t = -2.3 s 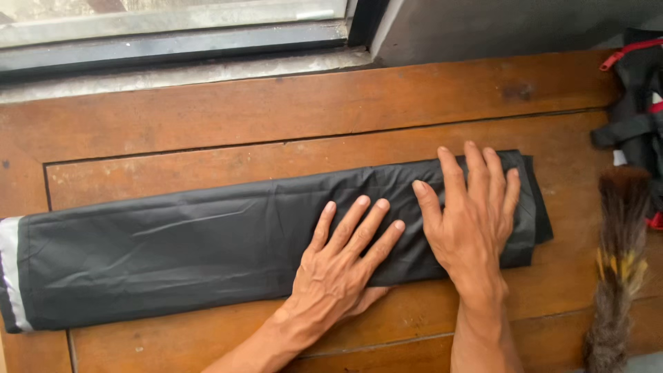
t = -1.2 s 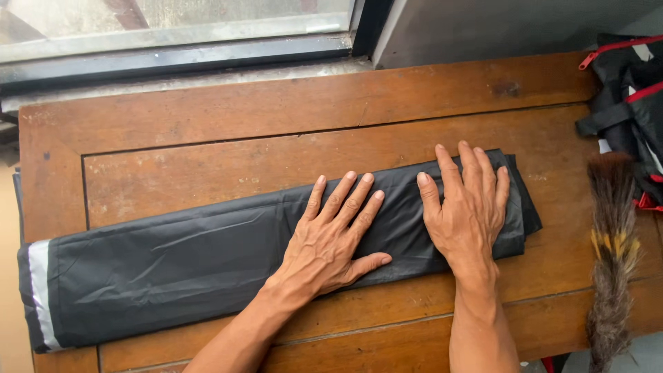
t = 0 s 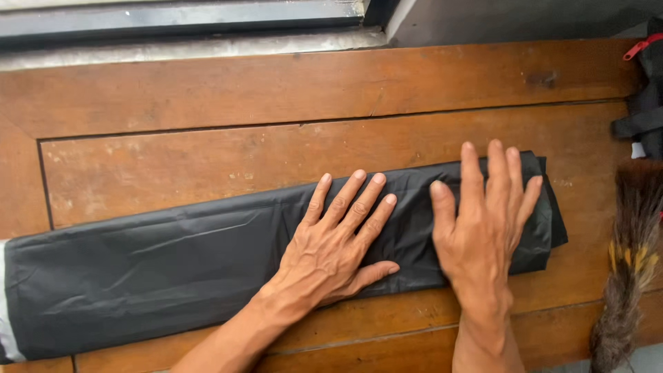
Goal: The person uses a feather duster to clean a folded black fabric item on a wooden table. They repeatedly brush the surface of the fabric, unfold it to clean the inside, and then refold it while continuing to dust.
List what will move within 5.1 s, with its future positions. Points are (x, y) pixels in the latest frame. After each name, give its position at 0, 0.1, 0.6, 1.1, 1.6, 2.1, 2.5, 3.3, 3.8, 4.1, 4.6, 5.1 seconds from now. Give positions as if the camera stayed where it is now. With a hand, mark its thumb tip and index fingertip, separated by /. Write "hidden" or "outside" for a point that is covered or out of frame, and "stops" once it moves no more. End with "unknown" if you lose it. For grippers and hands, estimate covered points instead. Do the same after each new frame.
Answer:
folded black garment with silver stripe: (275, 255) (275, 255) (275, 255) (275, 255) (275, 255) (275, 255) (313, 250) (311, 221) (315, 219) (315, 219) (315, 219) (341, 228)
brown and yellow feather duster: (632, 264) (632, 264) (632, 264) (626, 285) (518, 252) (501, 248) (373, 270) (510, 211) (478, 201) (365, 232) (372, 229) (309, 239)
left hand: (400, 266)/(394, 195) (398, 265)/(392, 197) (377, 274)/(384, 204) (386, 282)/(389, 211) (390, 272)/(386, 202) (386, 277)/(386, 203) (350, 300)/(315, 256) (361, 272)/(341, 208) (359, 271)/(335, 205) (359, 273)/(332, 206) (354, 275)/(331, 212) (265, 231)/(281, 201)
right hand: (438, 185)/(468, 146) (391, 211)/(420, 157) (576, 254)/(624, 229) (589, 334)/(632, 312) (513, 298)/(525, 264) (505, 286)/(512, 257) (391, 309)/(388, 275) (502, 257)/(517, 224) (474, 248)/(484, 213) (382, 278)/(376, 243) (388, 273)/(383, 238) (321, 296)/(312, 254)

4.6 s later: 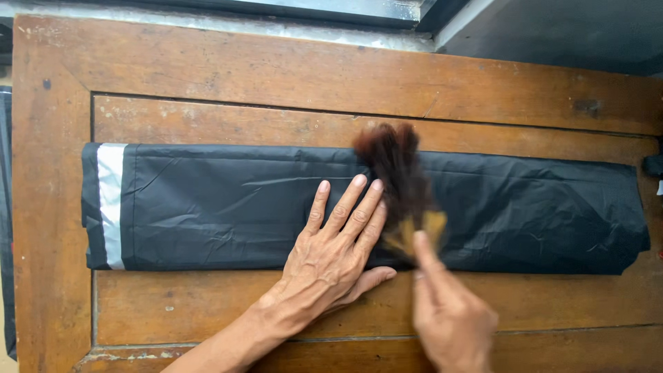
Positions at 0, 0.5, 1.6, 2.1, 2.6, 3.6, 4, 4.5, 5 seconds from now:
folded black garment with silver stripe: (360, 211) (405, 219) (313, 235) (386, 223) (384, 223) (428, 220) (392, 210) (349, 204) (329, 207)
brown and yellow feather duster: (414, 228) (356, 228) (337, 190) (449, 174) (301, 210) (347, 215) (443, 212) (508, 214) (553, 219)
left hand: (395, 270)/(384, 204) (338, 211)/(350, 184) (211, 173)/(191, 150) (214, 150)/(228, 142) (148, 150)/(203, 130) (351, 228)/(320, 159) (374, 240)/(332, 163) (311, 270)/(316, 184) (374, 277)/(382, 202)
right hand: (422, 274)/(423, 238) (356, 287)/(356, 244) (361, 227)/(356, 192) (441, 219)/(459, 181) (310, 262)/(315, 216) (354, 272)/(352, 228) (412, 256)/(444, 216) (480, 260)/(510, 222) (530, 259)/(558, 223)

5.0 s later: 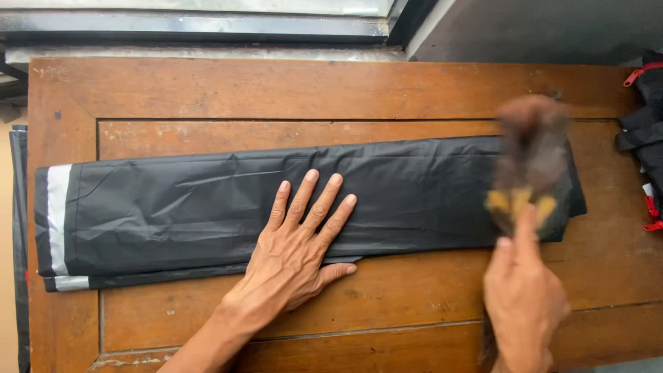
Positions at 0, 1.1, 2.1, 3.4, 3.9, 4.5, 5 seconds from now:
folded black garment with silver stripe: (311, 207) (318, 209) (309, 210) (245, 229) (269, 257) (297, 225) (284, 211)
brown and yellow feather duster: (521, 203) (436, 209) (561, 214) (566, 233) stops
left hand: (357, 269)/(356, 196) (364, 259)/(371, 207) (355, 263)/(365, 209) (350, 275)/(368, 217) (339, 277)/(364, 251) (314, 201)/(317, 157) (329, 315)/(333, 218)
right hand: (504, 242)/(527, 207) (443, 254)/(444, 213) (532, 252)/(565, 223) (502, 258)/(547, 226) (529, 294)/(475, 262) (475, 229)/(492, 199) (428, 247)/(444, 204)

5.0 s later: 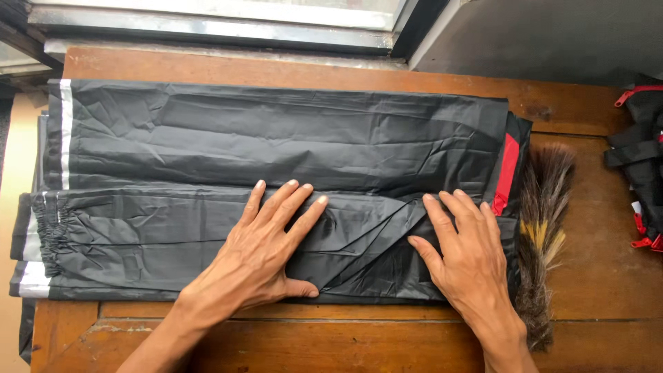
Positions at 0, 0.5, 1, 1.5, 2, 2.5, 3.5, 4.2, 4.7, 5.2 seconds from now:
folded black garment with silver stripe: (280, 195) (282, 194) (281, 194) (278, 197) (269, 199) (267, 192) (280, 193) (271, 173) (282, 173) (296, 168)
brown and yellow feather duster: (542, 238) (542, 238) (542, 238) (542, 238) (542, 238) (542, 238) (545, 253) (424, 190) (424, 183) (424, 180)
left hand: (314, 297)/(323, 202) (322, 276)/(314, 192) (304, 314)/(333, 216) (291, 300)/(321, 231) (255, 220)/(296, 179) (251, 143)/(266, 104) (429, 147)/(431, 111) (393, 112)/(402, 110) (388, 117)/(403, 105) (392, 117)/(408, 93)
right hand: (413, 240)/(429, 199) (411, 265)/(444, 201) (404, 274)/(439, 224) (423, 285)/(400, 253) (442, 192)/(444, 168) (393, 185)/(417, 153) (526, 304)/(554, 278) (431, 234)/(433, 206) (432, 227)/(433, 199) (438, 223)/(433, 196)

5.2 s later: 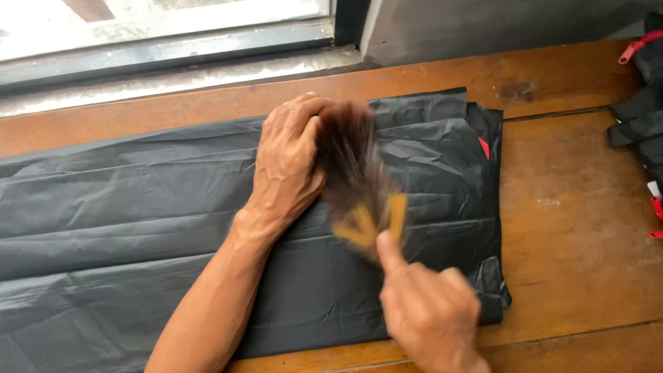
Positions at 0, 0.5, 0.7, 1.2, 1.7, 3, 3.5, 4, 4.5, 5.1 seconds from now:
folded black garment with silver stripe: (202, 243) (206, 243) (213, 243) (243, 246) (227, 239) (232, 236) (236, 239) (295, 251) (270, 252) (258, 248)
brown and yellow feather duster: (370, 220) (371, 212) (440, 185) (490, 182) (406, 178) (257, 234) (447, 166) (499, 172) (295, 208) (295, 210)
left hand: (320, 147)/(332, 114) (315, 150)/(319, 137) (351, 132)/(347, 127) (280, 150)/(275, 139) (257, 139)/(258, 128) (229, 153)/(246, 118) (239, 144)/(241, 129) (219, 172)/(214, 153) (170, 162)/(169, 156) (174, 159)/(172, 152)
right hand: (393, 270)/(383, 237) (387, 262)/(383, 229) (451, 237)/(451, 202) (496, 235)/(499, 201) (423, 236)/(418, 195) (270, 289)/(268, 254) (449, 223)/(459, 185) (501, 226)/(513, 190) (332, 259)/(314, 222) (326, 262)/(317, 227)

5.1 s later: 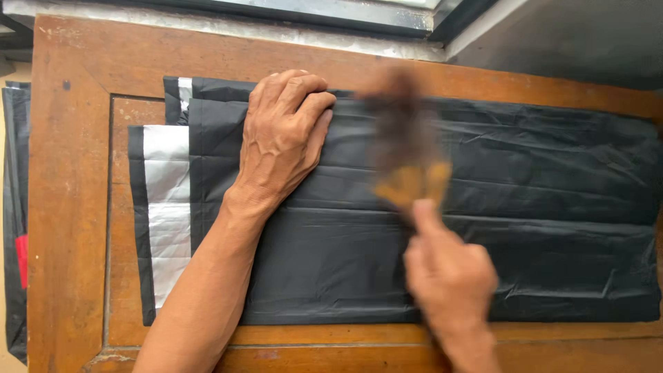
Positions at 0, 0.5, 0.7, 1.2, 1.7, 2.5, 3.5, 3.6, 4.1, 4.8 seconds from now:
folded black garment with silver stripe: (394, 210) (403, 227) (392, 226) (382, 232) (388, 229) (371, 223) (304, 257) (307, 259) (369, 231) (467, 246)
brown and yellow feather duster: (413, 184) (346, 189) (328, 189) (343, 199) (298, 199) (202, 196) (264, 231) (329, 202) (209, 180) (406, 190)
left hand: (328, 107)/(330, 100) (315, 109)/(308, 52) (302, 106)/(298, 50) (351, 123)/(350, 92) (327, 233)/(319, 182) (235, 222)/(205, 173) (101, 135)/(104, 111) (101, 130)/(105, 102) (156, 126)/(143, 77) (382, 231)/(367, 166)
right hand: (423, 239)/(425, 205) (348, 254)/(354, 216) (344, 246)/(338, 205) (335, 247)/(335, 208) (353, 148)/(360, 112) (347, 152)/(354, 120) (302, 301)/(294, 265) (339, 281)/(344, 245) (203, 265)/(198, 217) (389, 266)/(410, 227)

